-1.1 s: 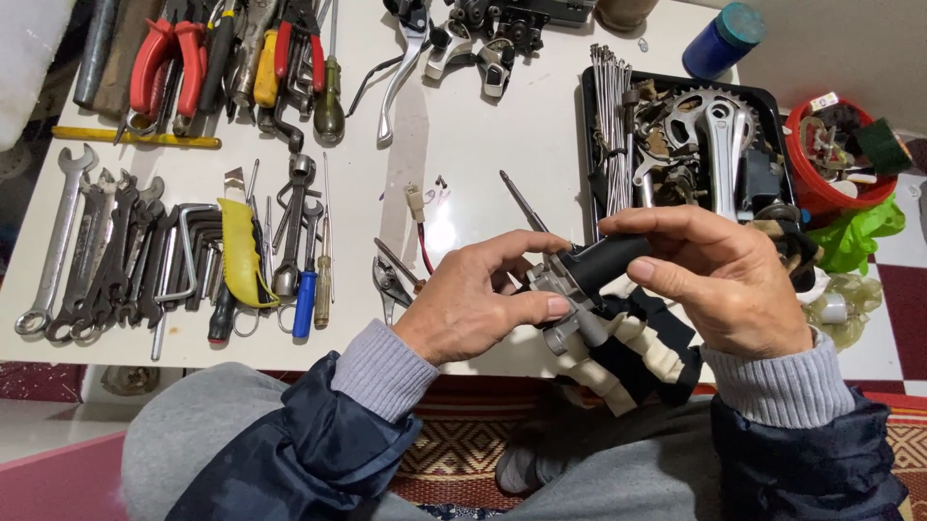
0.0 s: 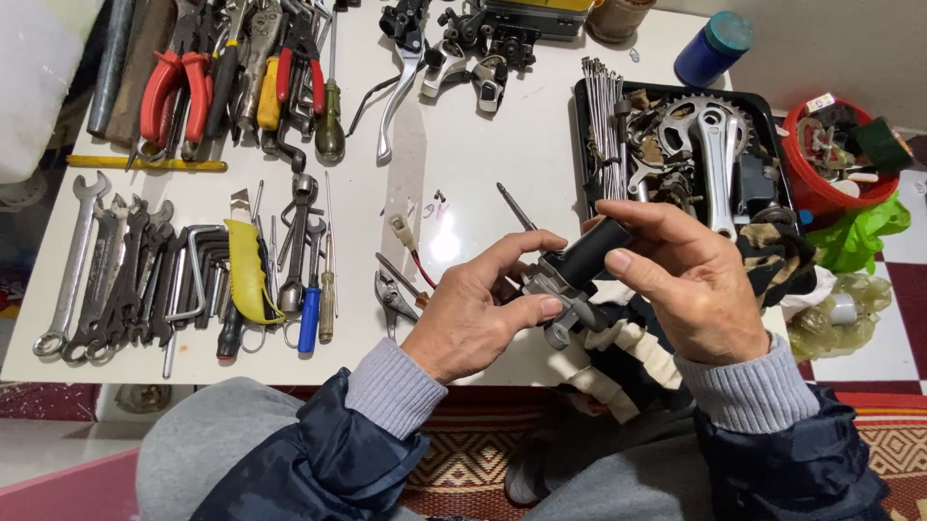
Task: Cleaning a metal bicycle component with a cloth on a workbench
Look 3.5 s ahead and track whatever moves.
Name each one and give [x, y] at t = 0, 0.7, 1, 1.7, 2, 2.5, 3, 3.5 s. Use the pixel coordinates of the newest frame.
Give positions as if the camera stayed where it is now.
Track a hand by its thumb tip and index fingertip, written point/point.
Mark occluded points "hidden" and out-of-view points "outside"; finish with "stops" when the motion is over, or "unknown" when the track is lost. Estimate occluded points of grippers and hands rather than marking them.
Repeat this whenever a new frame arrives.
black and silver ignition lock cylinder with wire: [574, 272] [569, 269] [553, 268] [531, 278] [531, 282] [538, 280] [540, 277] [526, 270]
left hand: [554, 306]/[564, 253] [551, 305]/[550, 237] [539, 305]/[533, 247] [516, 303]/[501, 257] [529, 335]/[498, 244] [520, 262]/[501, 245] [549, 324]/[507, 261] [497, 290]/[510, 229]
right hand: [612, 259]/[603, 208] [596, 261]/[596, 211] [582, 272]/[576, 225] [547, 301]/[543, 255] [551, 303]/[546, 252] [550, 302]/[546, 239] [561, 301]/[545, 238] [541, 302]/[524, 210]

